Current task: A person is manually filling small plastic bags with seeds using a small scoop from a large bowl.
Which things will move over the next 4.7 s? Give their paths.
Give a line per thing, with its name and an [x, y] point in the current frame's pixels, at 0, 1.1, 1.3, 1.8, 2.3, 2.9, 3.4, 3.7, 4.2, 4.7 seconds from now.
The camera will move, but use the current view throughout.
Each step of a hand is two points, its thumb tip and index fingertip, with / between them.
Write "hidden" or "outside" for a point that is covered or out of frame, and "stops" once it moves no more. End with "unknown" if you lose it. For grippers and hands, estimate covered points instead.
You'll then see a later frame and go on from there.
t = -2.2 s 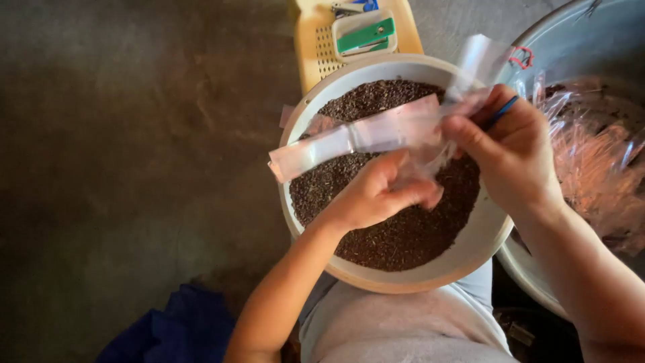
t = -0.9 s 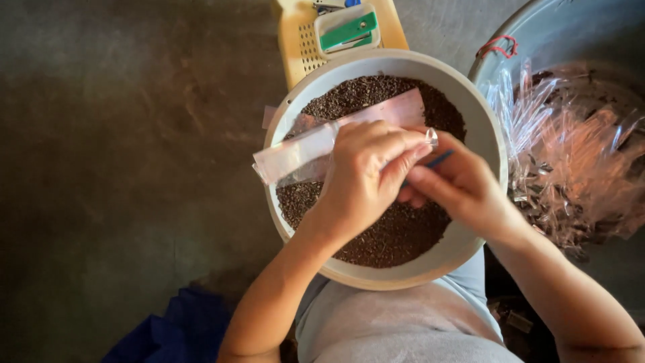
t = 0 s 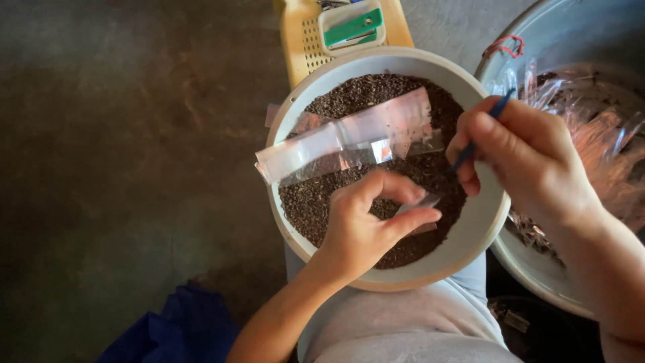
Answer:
small blue scoop: [482, 131] [446, 126] [441, 125] [457, 166] [575, 150] [496, 149] [426, 147] [506, 146] [491, 176] [478, 203]
small clear plastic bag: [415, 214] [402, 153] [424, 151] [414, 180] [530, 99] hidden hidden hidden hidden hidden
small clear plastic bag: hidden hidden hidden hidden hidden hidden [382, 224] [414, 196] [431, 171] [413, 146]
left hand: [435, 219]/[412, 203] [389, 153]/[400, 132] [400, 153]/[426, 151] [422, 157]/[424, 156] [436, 99]/[441, 85] [455, 165]/[459, 150] [406, 223]/[380, 212] [450, 212]/[427, 164] [472, 204]/[463, 151] [402, 167]/[416, 142]
right hand: [481, 122]/[462, 138] [431, 186]/[428, 168] [431, 125]/[434, 122] [432, 177]/[432, 174] [552, 147]/[551, 142] [415, 180]/[406, 160] [428, 137]/[419, 158] [521, 145]/[488, 159] [602, 153]/[482, 152] [436, 204]/[445, 197]

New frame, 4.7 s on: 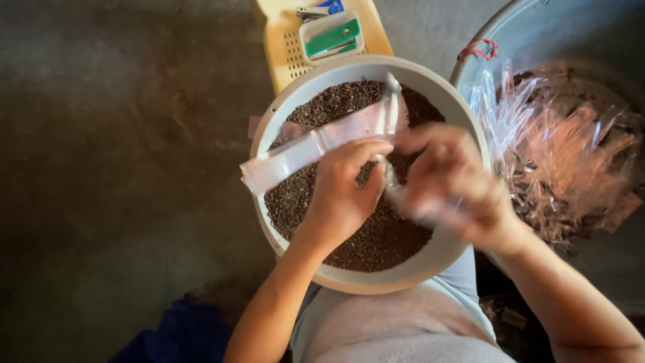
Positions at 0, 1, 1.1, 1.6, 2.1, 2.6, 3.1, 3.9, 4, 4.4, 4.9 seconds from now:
small blue scoop: [453, 204] [443, 153] [438, 161] [547, 157] [478, 160] [388, 164] [395, 189] [411, 243] [414, 252] [436, 203] [461, 146]
small clear plastic bag: [388, 151] [398, 164] [399, 172] hidden hidden hidden hidden hidden hidden hidden hidden
small clear plastic bag: hidden hidden hidden hidden [395, 152] [352, 226] [363, 178] [374, 161] [364, 172] [400, 159] [407, 163]
left hand: [380, 172]/[392, 147] [410, 194]/[402, 158] [404, 163]/[399, 165] [397, 143]/[403, 128] [407, 157]/[414, 138] [369, 224]/[340, 208] [402, 173]/[379, 156] [350, 128]/[355, 124] [371, 142]/[369, 128] [391, 146]/[390, 137] [423, 185]/[415, 150]
right hand: [414, 207]/[422, 200] [416, 163]/[416, 139] [411, 156]/[405, 144] [535, 153]/[542, 153] [397, 168]/[387, 139] [386, 153]/[384, 172] [480, 156]/[458, 149] [424, 210]/[405, 201] [389, 247]/[371, 237] [407, 144]/[413, 138] [424, 156]/[431, 123]

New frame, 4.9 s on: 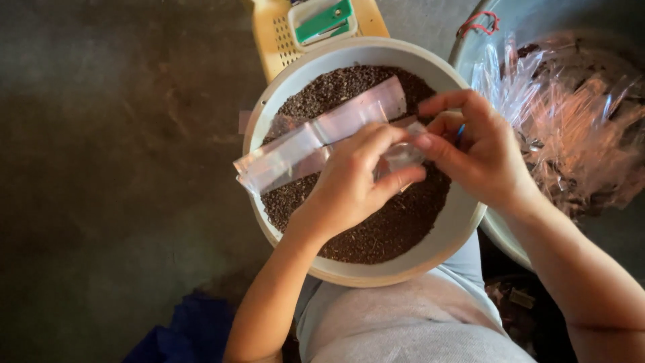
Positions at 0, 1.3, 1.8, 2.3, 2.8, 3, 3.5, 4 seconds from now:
small blue scoop: [460, 133] [467, 137] [413, 127] [402, 138] [407, 166] [408, 179] [414, 216] [401, 146]
small clear plastic bag: hidden [369, 110] [350, 162] [350, 211] [385, 141] [396, 154] [368, 160] [366, 140]
left hand: [421, 176]/[411, 140] [379, 122]/[380, 105] [400, 164]/[398, 147] [386, 216]/[348, 207] [411, 144]/[371, 115] [442, 175]/[411, 129] [365, 133]/[362, 103] [361, 126]/[367, 117]
right hand: [422, 145]/[427, 110] [473, 130]/[462, 93] [397, 160]/[384, 155] [404, 125]/[394, 143] [391, 177]/[385, 153] [401, 180]/[387, 134] [393, 214]/[377, 208] [366, 163]/[375, 159]

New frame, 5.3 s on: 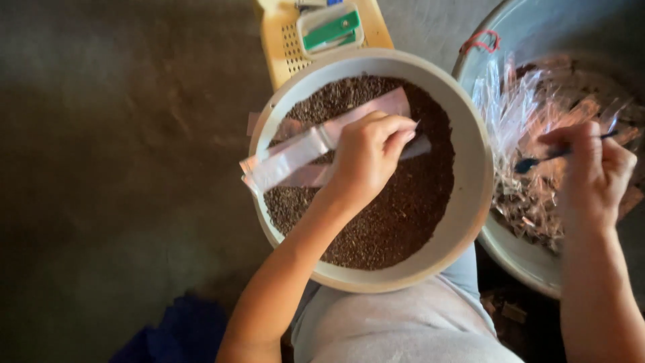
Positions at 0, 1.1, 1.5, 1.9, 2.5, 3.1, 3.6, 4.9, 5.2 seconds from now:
small blue scoop: [564, 151] [472, 144] [424, 175] [410, 250] [444, 156] [469, 170] [487, 180] hidden hidden
small clear plastic bag: [411, 144] [378, 202] [398, 179] [365, 189] [405, 174] [428, 121] hidden hidden hidden
small clear plastic bag: hidden hidden hidden hidden hidden hidden [421, 134] [399, 159] [413, 162]
left hand: [410, 136]/[413, 127] [403, 208]/[383, 176] [440, 225]/[413, 147] [357, 145]/[360, 130] [398, 193]/[395, 177] [372, 82]/[380, 71] [426, 129]/[426, 123] [426, 160]/[403, 144] [452, 223]/[429, 139]
right hand: [587, 127]/[548, 138] [482, 126]/[462, 140] [406, 179]/[406, 184] [407, 237]/[376, 235] [408, 162]/[411, 162] [497, 182]/[491, 176] [506, 149]/[500, 141] [426, 169]/[408, 160] [430, 179]/[429, 172]

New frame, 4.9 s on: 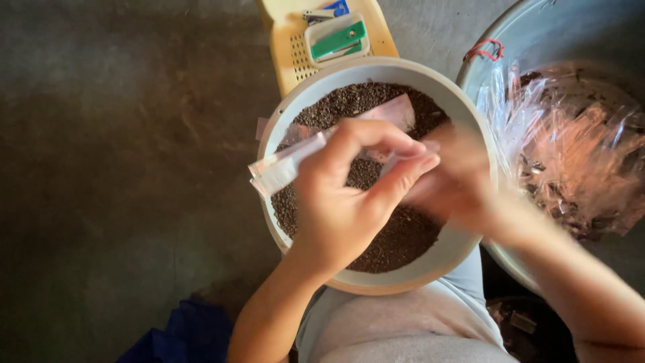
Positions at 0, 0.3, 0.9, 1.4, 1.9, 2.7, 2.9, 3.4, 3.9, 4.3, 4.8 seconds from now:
small blue scoop: hidden hidden hidden [427, 158] [430, 172] [514, 158] [534, 154] [582, 146] [396, 161] [399, 174] hidden
small clear plastic bag: [405, 159] [419, 164] [422, 154] [395, 168] [380, 137] hidden hidden hidden hidden hidden hidden
small clear plastic bag: hidden hidden hidden hidden hidden hidden [400, 134] [399, 150] [383, 225] [333, 243] [333, 215]
pile of filled seed bags: [562, 153] [562, 153] [562, 153] [562, 153] [562, 153] [584, 146] [589, 137] [563, 171] stops
left hand: [432, 160]/[409, 144] [458, 223]/[435, 141] [418, 188]/[417, 180] [395, 164]/[399, 158] [378, 130]/[381, 134] [404, 129]/[416, 121] [399, 124]/[405, 112] [402, 122]/[408, 108] [396, 244]/[355, 226] [361, 251]/[335, 243] [363, 214]/[328, 192]
right hand: [433, 171]/[415, 162] [436, 181]/[435, 174] [439, 135]/[426, 111] [391, 185]/[399, 167] [402, 172]/[396, 166] [483, 148]/[502, 123] [505, 134]/[526, 116] [606, 123]/[567, 136] [394, 190]/[376, 180] [400, 161]/[392, 179] [366, 232]/[358, 213]

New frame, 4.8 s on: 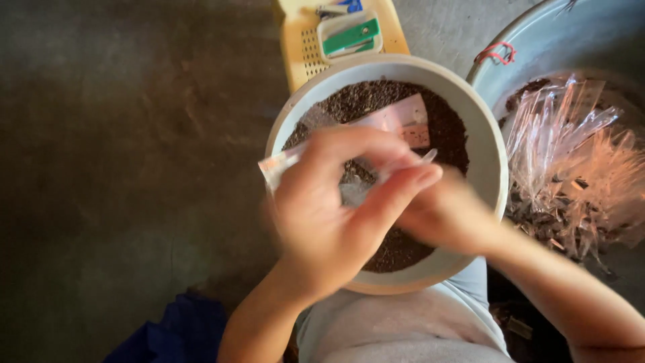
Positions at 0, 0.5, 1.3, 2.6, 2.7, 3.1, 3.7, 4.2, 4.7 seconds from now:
small blue scoop: hidden hidden hidden [482, 172] [437, 152] [465, 139] [530, 110] [473, 126] [470, 128]
small clear plastic bag: [393, 171] [417, 146] [412, 164] hidden hidden hidden hidden hidden hidden
small clear plastic bag: hidden hidden hidden [397, 150] [421, 140] [334, 210] [392, 171] [403, 166] [406, 109]
left hand: [424, 171]/[392, 146] [378, 150]/[388, 139] [407, 185]/[403, 163] [411, 138]/[409, 129] [421, 156]/[427, 136] [391, 218]/[322, 201] [429, 175]/[411, 147] [416, 158]/[395, 134] [408, 124]/[410, 111]
right hand: [393, 210]/[386, 191] [470, 162]/[480, 150] [411, 163]/[415, 156] [496, 145]/[487, 135] [419, 165]/[409, 127] [385, 173]/[384, 178] [522, 109]/[502, 123] [449, 139]/[445, 132] [446, 138]/[437, 122]

